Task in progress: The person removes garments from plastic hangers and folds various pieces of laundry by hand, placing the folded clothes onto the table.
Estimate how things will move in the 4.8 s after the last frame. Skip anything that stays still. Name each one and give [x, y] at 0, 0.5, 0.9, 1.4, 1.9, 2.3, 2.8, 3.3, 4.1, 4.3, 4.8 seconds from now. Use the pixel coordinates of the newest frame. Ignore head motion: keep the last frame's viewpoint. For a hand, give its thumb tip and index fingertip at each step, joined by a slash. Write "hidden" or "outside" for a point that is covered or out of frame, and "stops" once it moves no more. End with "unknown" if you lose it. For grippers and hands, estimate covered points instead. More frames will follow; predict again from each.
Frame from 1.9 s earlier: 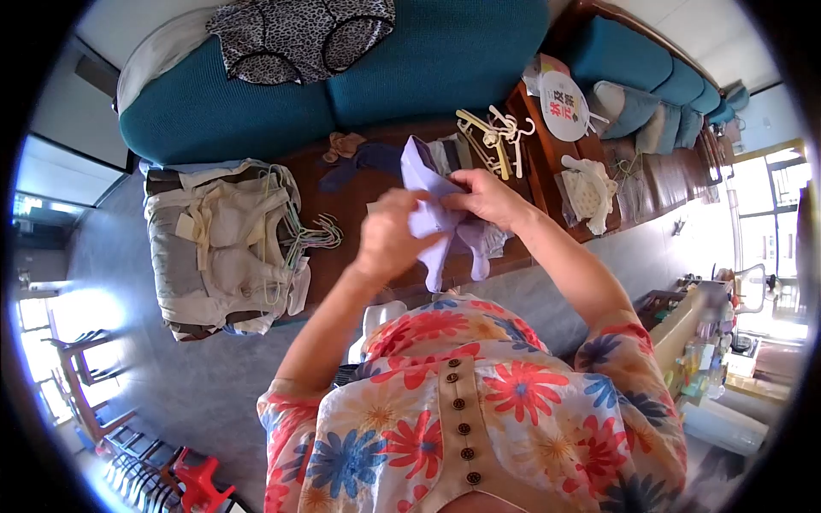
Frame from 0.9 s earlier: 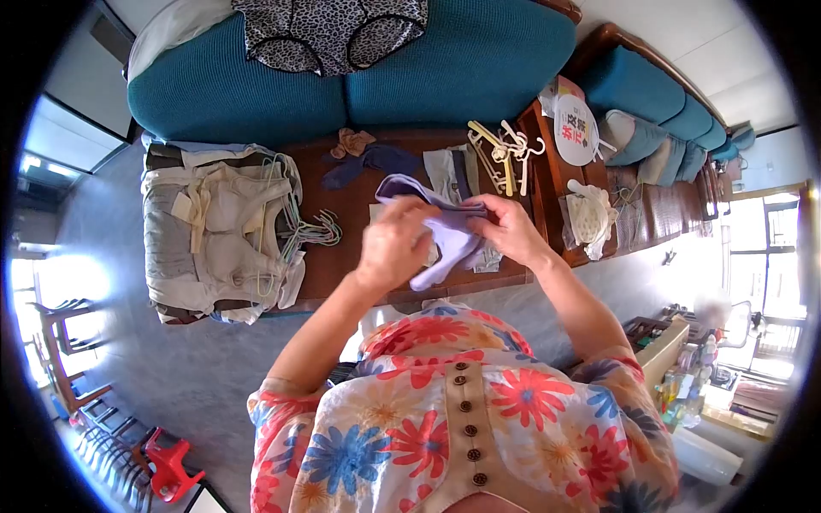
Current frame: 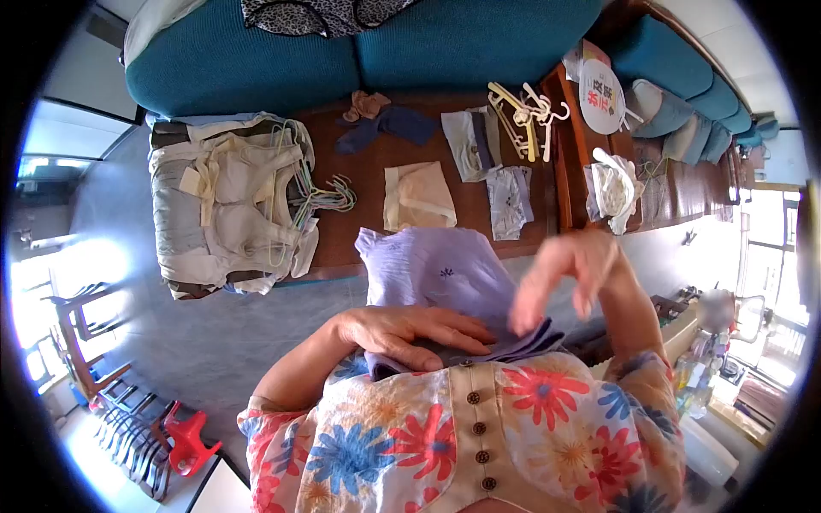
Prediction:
lavender underwear: [443, 285] [437, 297] [454, 305] [424, 274] [425, 288] [419, 293] [422, 269] [493, 255] [466, 245] [455, 229] [461, 219]
folded beige underwear: [419, 196] [419, 196] [419, 196] [419, 196] [419, 196] [419, 196] [419, 196] [418, 198] [403, 170] stops
left hand: [440, 374]/[482, 353] [424, 379]/[475, 354] [388, 295]/[421, 269] [344, 273]/[379, 270] [371, 298]/[372, 277] [359, 311]/[369, 288] [386, 259]/[395, 245] [403, 207]/[388, 198] [386, 158]/[371, 149] [436, 190]/[436, 175] [438, 207]/[442, 188]
right hand: [575, 320]/[533, 326] [454, 248]/[448, 247] [436, 319]/[408, 300] [488, 235]/[459, 246] [474, 294]/[480, 276] [469, 320]/[449, 294] [428, 271]/[439, 277] [497, 235]/[494, 237] [479, 223]/[475, 227] [475, 227]/[474, 224] [504, 218]/[502, 211]

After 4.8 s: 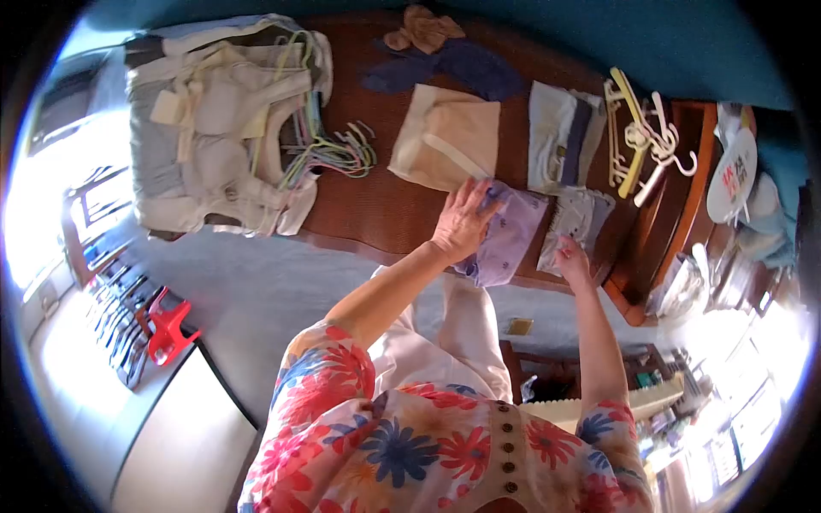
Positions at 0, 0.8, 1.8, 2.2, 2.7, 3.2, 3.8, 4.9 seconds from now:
white bra: [228, 133] [226, 137] [231, 229] [331, 188] [442, 284] outside [342, 39] [391, 100]
light green hanger: [293, 135] [259, 146] [215, 207] [419, 302] hidden hidden hidden hidden
left hand: [482, 224]/[497, 201] [236, 190]/[243, 182] [151, 192]/[140, 157] [197, 155]/[210, 142] [311, 368]/[339, 307] unknown
right hand: [556, 251]/[558, 239] [370, 243]/[372, 233] [128, 285]/[139, 257] [480, 492]/[443, 454] [757, 371]/[755, 359] [570, 324]/[691, 185] outside [608, 280]/[599, 96]

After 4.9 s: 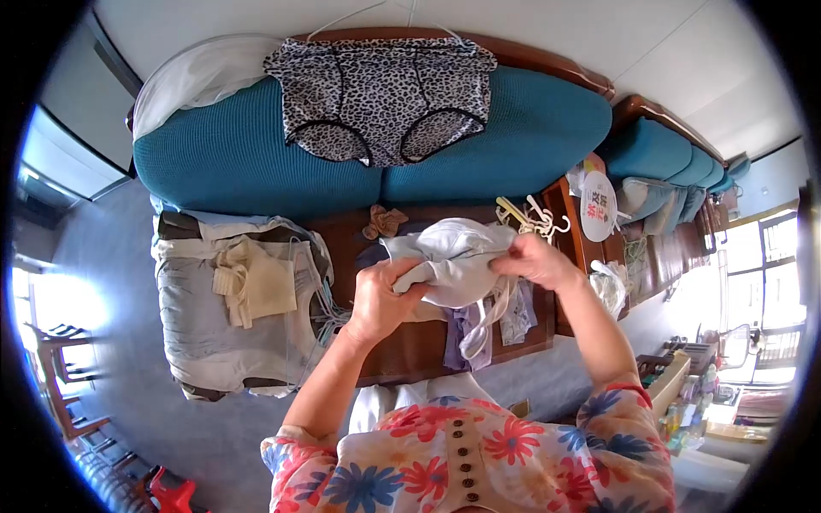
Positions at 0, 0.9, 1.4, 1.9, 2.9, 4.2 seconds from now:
white bra: [452, 262] [487, 44] [467, 59] [443, 56] [556, 53] [556, 53]
leopard-print underwear on a hanger: [382, 100] [382, 100] [382, 100] [382, 100] [382, 100] [457, 28]
left hand: [427, 291]/[425, 266] [340, 338]/[340, 330] [296, 321]/[290, 313] [339, 272]/[317, 250] [379, 236]/[384, 224] outside
right hand: [492, 271]/[482, 246] [501, 70]/[511, 50] [503, 84]/[506, 60] [481, 95]/[492, 61] [483, 96]/[493, 64] [485, 88]/[492, 64]

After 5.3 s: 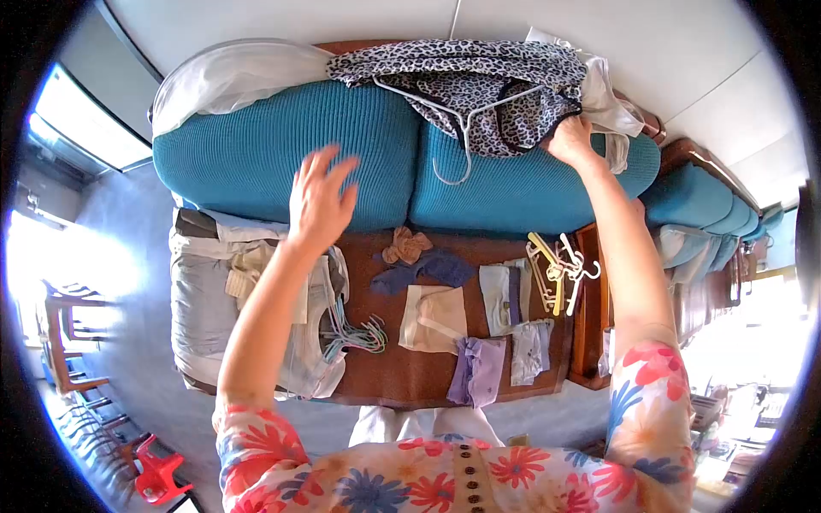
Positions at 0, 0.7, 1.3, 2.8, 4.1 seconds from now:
cream bra: [257, 272] [257, 272] [277, 297] [435, 385] [506, 410]
pale blue hanger: [321, 321] [319, 312] [309, 299] [488, 359] hidden
left hand: [349, 186]/[354, 160] [297, 362]/[296, 354] [288, 343]/[286, 331] [400, 428]/[405, 401] [511, 468]/[513, 455]
right hand: [533, 139]/[545, 99] [516, 301]/[515, 294] [337, 346]/[343, 344] [525, 372]/[525, 375] [531, 428]/[514, 424]

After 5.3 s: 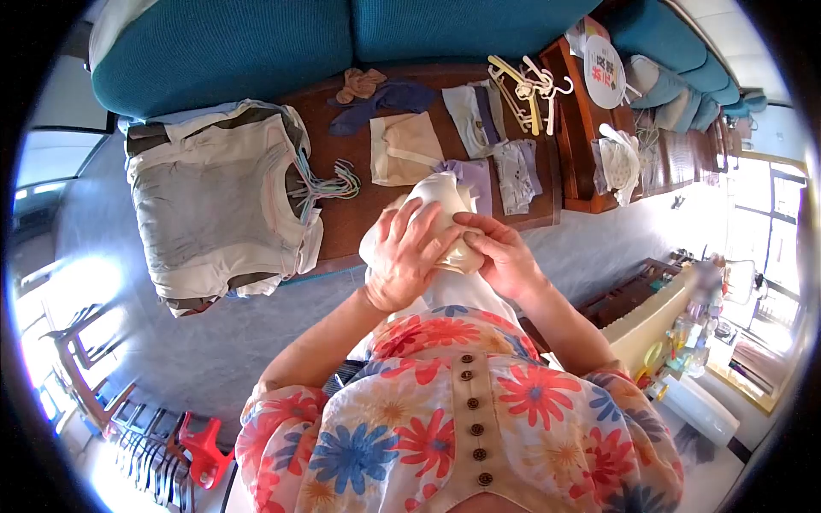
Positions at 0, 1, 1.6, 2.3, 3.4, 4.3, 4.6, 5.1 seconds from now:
cream bra: [434, 221] [416, 220] [405, 222] [392, 264] [396, 145] [404, 146] stops
pink hanger: [282, 190] [282, 190] [282, 190] [282, 190] [282, 190] [295, 188] [291, 191] [247, 146]
light gray tank top: [212, 209] [212, 209] [212, 209] [212, 209] [212, 209] [219, 208] [212, 209] [179, 201]
left hand: [437, 260]/[454, 225] [384, 188]/[398, 201] [360, 204]/[351, 187] [416, 250]/[417, 237] [365, 219]/[359, 214] [303, 231]/[303, 228] [289, 229]/[289, 225] [211, 172]/[207, 159]
right hand: [470, 235]/[457, 217] [451, 254]/[435, 212] [447, 225]/[434, 219] [420, 260]/[406, 213] [430, 156]/[429, 161] [373, 221]/[373, 223] [320, 225]/[326, 223] [283, 117]/[271, 137]

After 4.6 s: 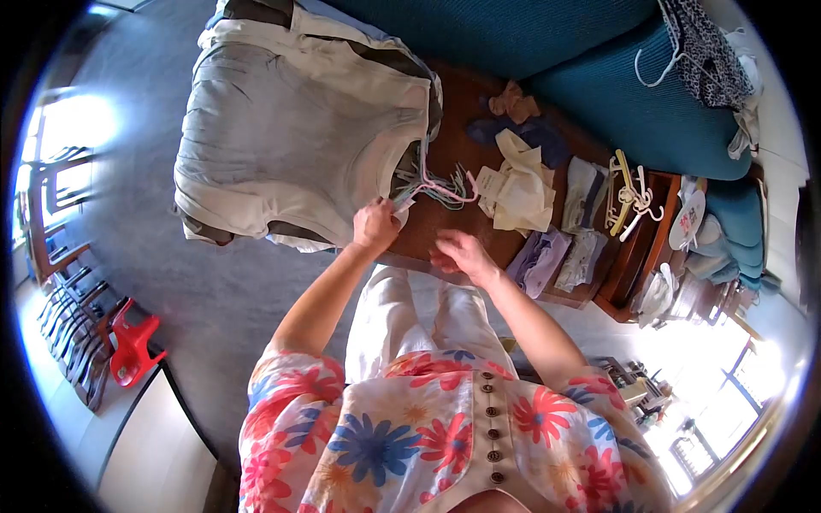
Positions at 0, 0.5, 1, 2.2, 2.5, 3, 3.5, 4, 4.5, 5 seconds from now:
pink hanger: [421, 182] [539, 193] [683, 376] [724, 392] hidden hidden hidden hidden hidden hidden
light gray tank top: [295, 135] [301, 132] [520, 234] [650, 317] [661, 348] [604, 421] [577, 435] [556, 426] [549, 423] [564, 430]
left hand: [390, 216]/[391, 211] [436, 159]/[446, 139] [661, 209]/[656, 192] [721, 443]/[744, 414] [693, 410]/[712, 366] [503, 370]/[504, 346] [571, 428]/[579, 420] [571, 441]/[587, 430] [566, 415]/[569, 416] [567, 422]/[568, 419]
right hand: [440, 240]/[437, 235] [582, 191]/[542, 185] [662, 341]/[636, 333] [670, 402]/[688, 369] [657, 412]/[654, 397] [666, 454]/[673, 438] [592, 436]/[597, 432] [581, 444]/[582, 442] [567, 452]/[571, 440] [596, 452]/[595, 443]

